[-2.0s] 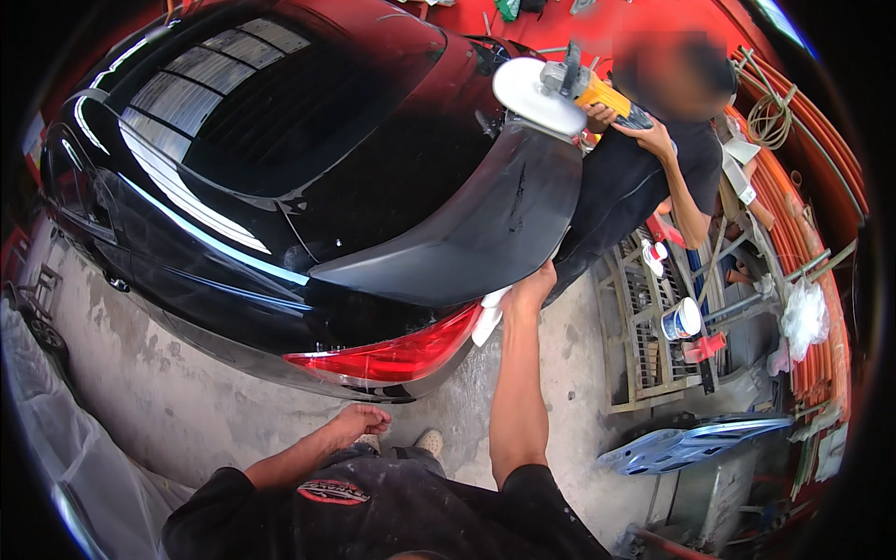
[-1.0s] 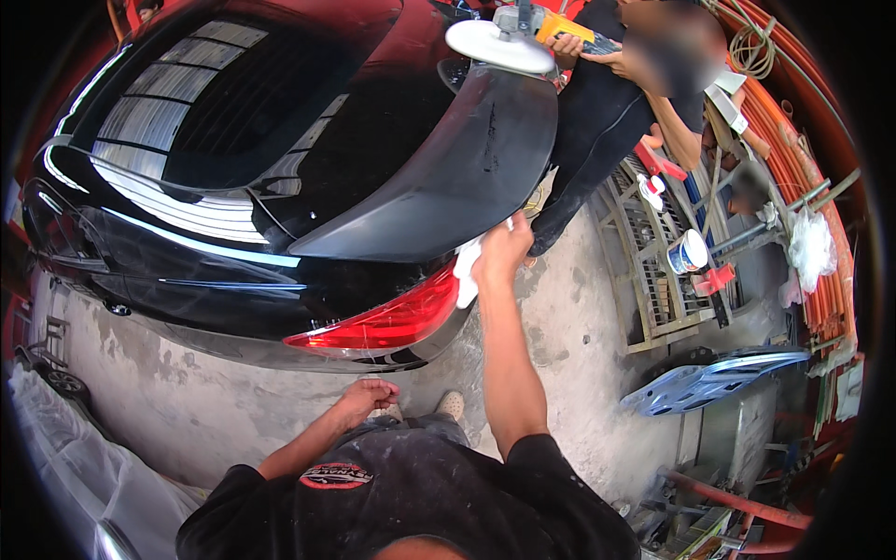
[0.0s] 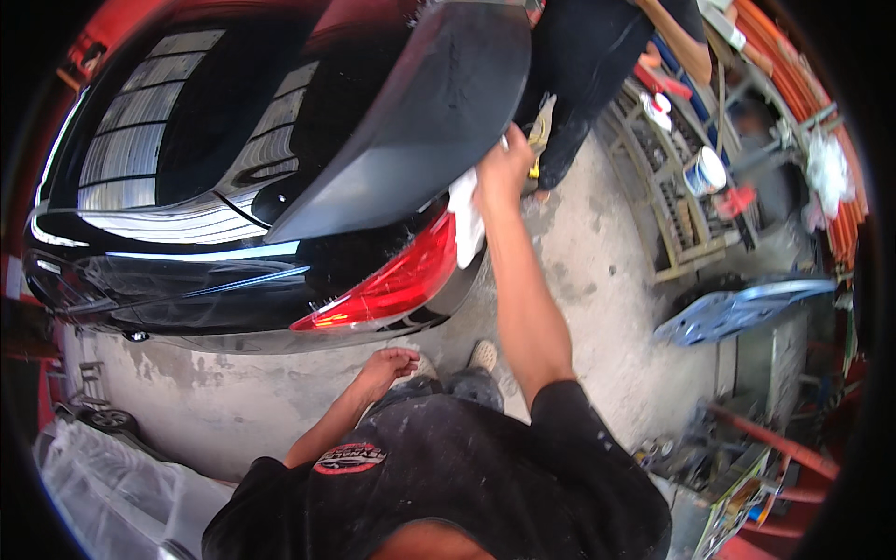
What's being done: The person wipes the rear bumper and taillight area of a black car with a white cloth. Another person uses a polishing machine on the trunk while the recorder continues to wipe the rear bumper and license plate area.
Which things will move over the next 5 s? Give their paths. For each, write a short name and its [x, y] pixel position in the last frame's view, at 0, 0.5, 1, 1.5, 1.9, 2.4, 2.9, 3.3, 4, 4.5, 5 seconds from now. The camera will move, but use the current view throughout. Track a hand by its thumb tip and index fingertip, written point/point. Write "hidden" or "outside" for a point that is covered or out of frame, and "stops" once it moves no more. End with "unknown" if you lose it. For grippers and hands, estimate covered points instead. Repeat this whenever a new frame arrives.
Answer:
white cloth: [465, 217] [455, 170] [463, 199] [500, 238] [524, 291] [490, 278] [454, 256] [456, 209] [472, 212] [491, 194] [473, 238]
left hand: [406, 357]/[415, 358] [389, 362]/[398, 360] [400, 357]/[409, 354] [464, 308]/[466, 298] [493, 287]/[502, 270] [478, 269]/[467, 255] [440, 173]/[426, 176] [415, 182]/[395, 184] [433, 194]/[426, 185] [462, 175]/[456, 164] [463, 169]/[455, 158]
right hand: [488, 122]/[482, 119] [461, 133]/[463, 128] [449, 149]/[453, 140] [504, 196]/[495, 190] [533, 263]/[516, 258] [478, 253]/[470, 248] [564, 221]/[555, 213] [569, 212]/[560, 205] [553, 225]/[544, 220] [559, 209]/[550, 204] [548, 213]/[539, 209]

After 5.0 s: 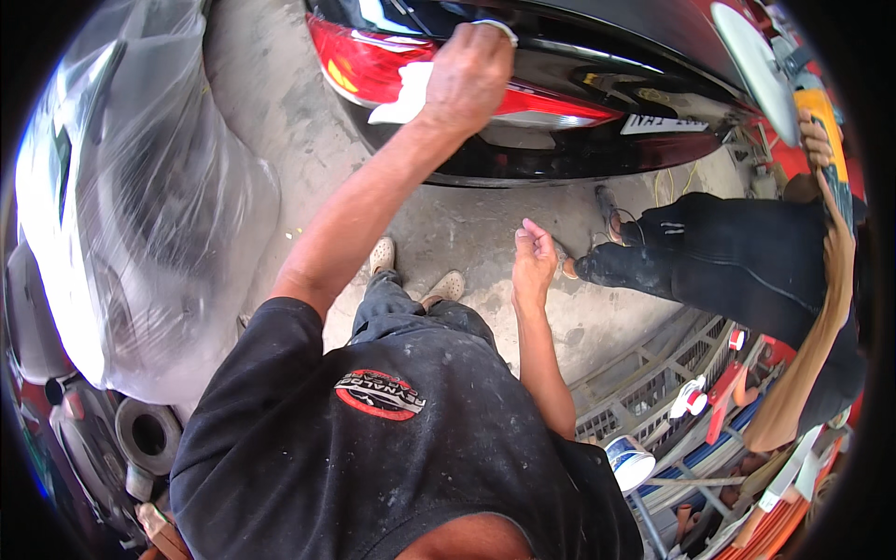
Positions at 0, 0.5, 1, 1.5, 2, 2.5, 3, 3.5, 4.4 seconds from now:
white cloth: [414, 92] [442, 90] [424, 91] [458, 79] [377, 77] [473, 101] [459, 85] [478, 77] [460, 86]
left hand: [496, 61]/[501, 46] [531, 75]/[539, 57] [512, 62]/[517, 51] [551, 81]/[563, 67] [461, 31]/[461, 21] [463, 20]/[461, 20] [439, 8]/outside [460, 24]/[462, 14] [438, 19]/[436, 7]
right hand: [519, 231]/[523, 222] [510, 229]/[512, 220] [540, 246]/[542, 239] [524, 237]/[526, 230] [530, 244]/[532, 235] [531, 243]/[532, 236] [537, 244]/[538, 236] [520, 241]/[521, 234] [523, 245]/[526, 238]

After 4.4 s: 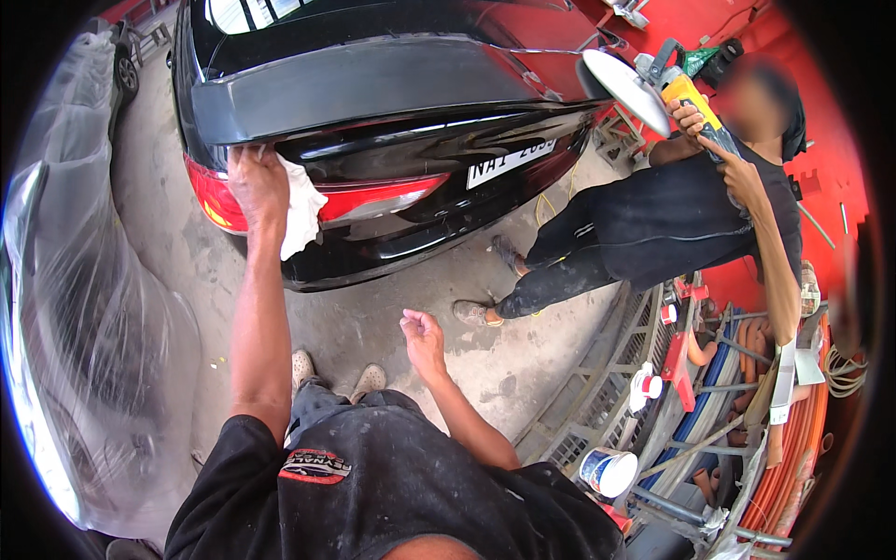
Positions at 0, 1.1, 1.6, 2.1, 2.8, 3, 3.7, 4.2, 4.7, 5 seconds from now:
white cloth: [298, 203] [302, 200] [267, 218] [293, 203] [304, 204] [304, 197] [287, 249] [352, 326] [349, 304] [361, 198]
left hand: [268, 148]/[266, 137] [278, 145]/[281, 138] [281, 140]/[282, 132] [279, 140]/[282, 128] [277, 138]/[283, 127] [276, 138]/[277, 123] [315, 190]/[303, 159] [332, 274]/[340, 254] [333, 257]/[349, 251] [293, 292]/[303, 279]
right hand: [404, 321]/[406, 314] [408, 326]/[409, 318] [414, 331]/[414, 322] [400, 322]/[400, 314] [389, 317]/[390, 310] [387, 319]/[389, 312] [386, 308]/[386, 299] [367, 293]/[357, 284] [356, 270]/[354, 253] [369, 157]/[374, 152]

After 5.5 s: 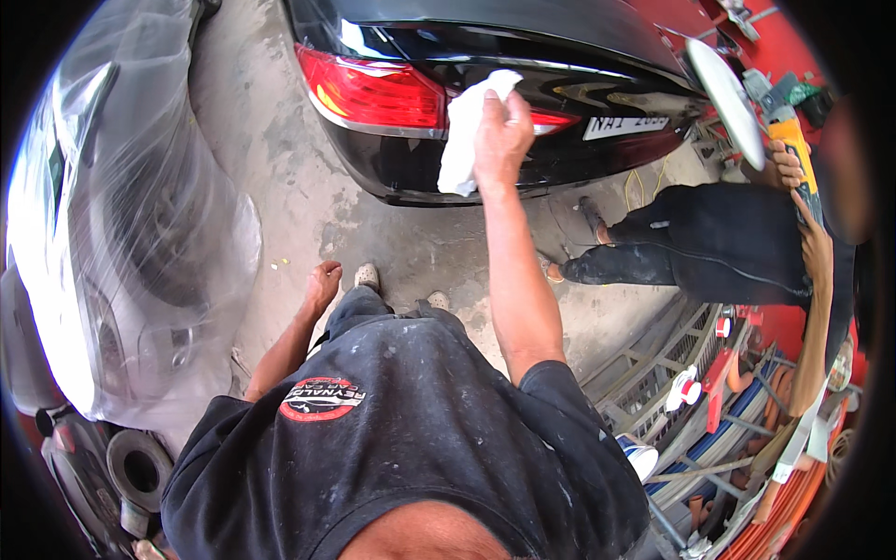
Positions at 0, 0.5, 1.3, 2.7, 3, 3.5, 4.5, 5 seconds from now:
white cloth: [466, 132] [461, 95] [482, 107] [415, 111] [413, 112] [400, 85] [414, 109] [453, 96]
left hand: [338, 268]/[338, 264] [292, 251]/[293, 249] [278, 197]/[281, 194] [287, 112]/[295, 111] [283, 116]/[291, 115] [279, 118]/[286, 117] [286, 121]/[293, 121] [286, 117]/[294, 118]
right hand: [492, 93]/[497, 89] [476, 73]/[486, 74] [518, 79]/[523, 88] [464, 64]/[474, 73] [458, 62]/[473, 71] [445, 73]/[448, 88] [464, 63]/[474, 75] [512, 75]/[522, 87]

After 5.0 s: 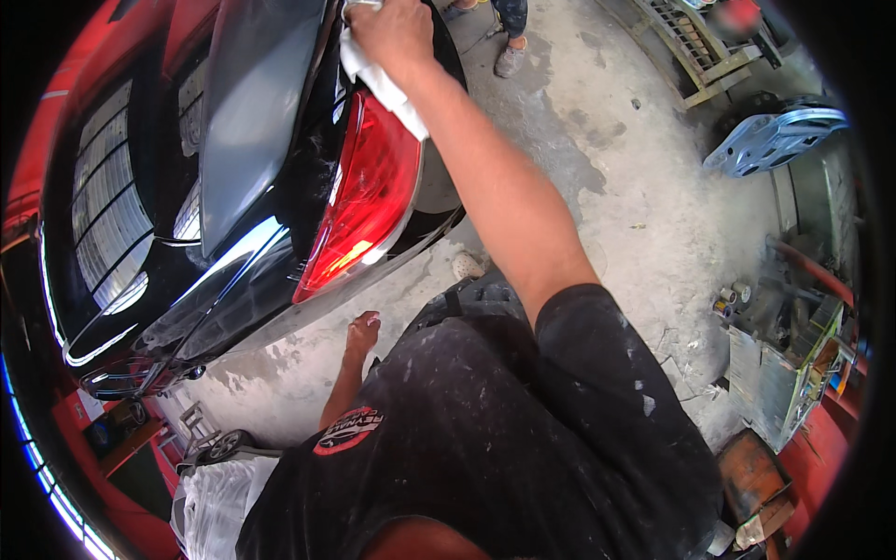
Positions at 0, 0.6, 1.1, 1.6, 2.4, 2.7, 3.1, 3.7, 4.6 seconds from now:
white cloth: [375, 78] [364, 116] [420, 100] [417, 113] [391, 123] [403, 118] [421, 113] [424, 103] [436, 92]
left hand: [377, 322]/[377, 314] [377, 326]/[377, 319] [372, 321]/[372, 313] [377, 313]/[377, 305] [401, 345]/[401, 336] [407, 323]/[405, 314] [401, 323]/[398, 316] [404, 327]/[404, 318] [406, 320]/[407, 314]
right hand: [351, 14]/[363, 9] [342, 60]/[351, 44] [328, 70]/[334, 60] [310, 111]/[313, 101] [357, 59]/[357, 36] [349, 51]/[362, 27] [373, 38]/[376, 20] [369, 24]/[382, 10] [390, 25]/[398, 12]

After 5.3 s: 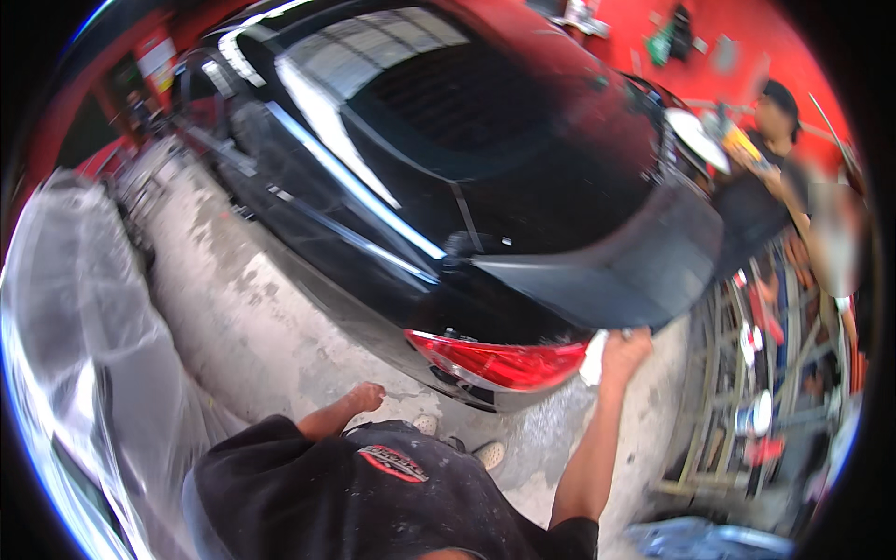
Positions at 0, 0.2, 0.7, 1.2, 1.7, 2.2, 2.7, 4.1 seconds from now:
white cloth: [594, 358] [603, 360] [599, 364] [596, 354] [599, 367] [595, 365] [588, 366] [598, 424]
left hand: [378, 400]/[382, 396] [375, 402]/[379, 399] [370, 400]/[374, 398] [371, 400]/[374, 399] [378, 400]/[381, 399] [372, 401]/[374, 401] [377, 401]/[381, 400] [582, 410]/[584, 390]
right hand: [627, 318]/[635, 314] [637, 317]/[644, 311] [631, 317]/[639, 310] [629, 316]/[637, 309] [632, 321]/[639, 314] [629, 322]/[637, 315] [620, 321]/[628, 315] [629, 390]/[623, 388]

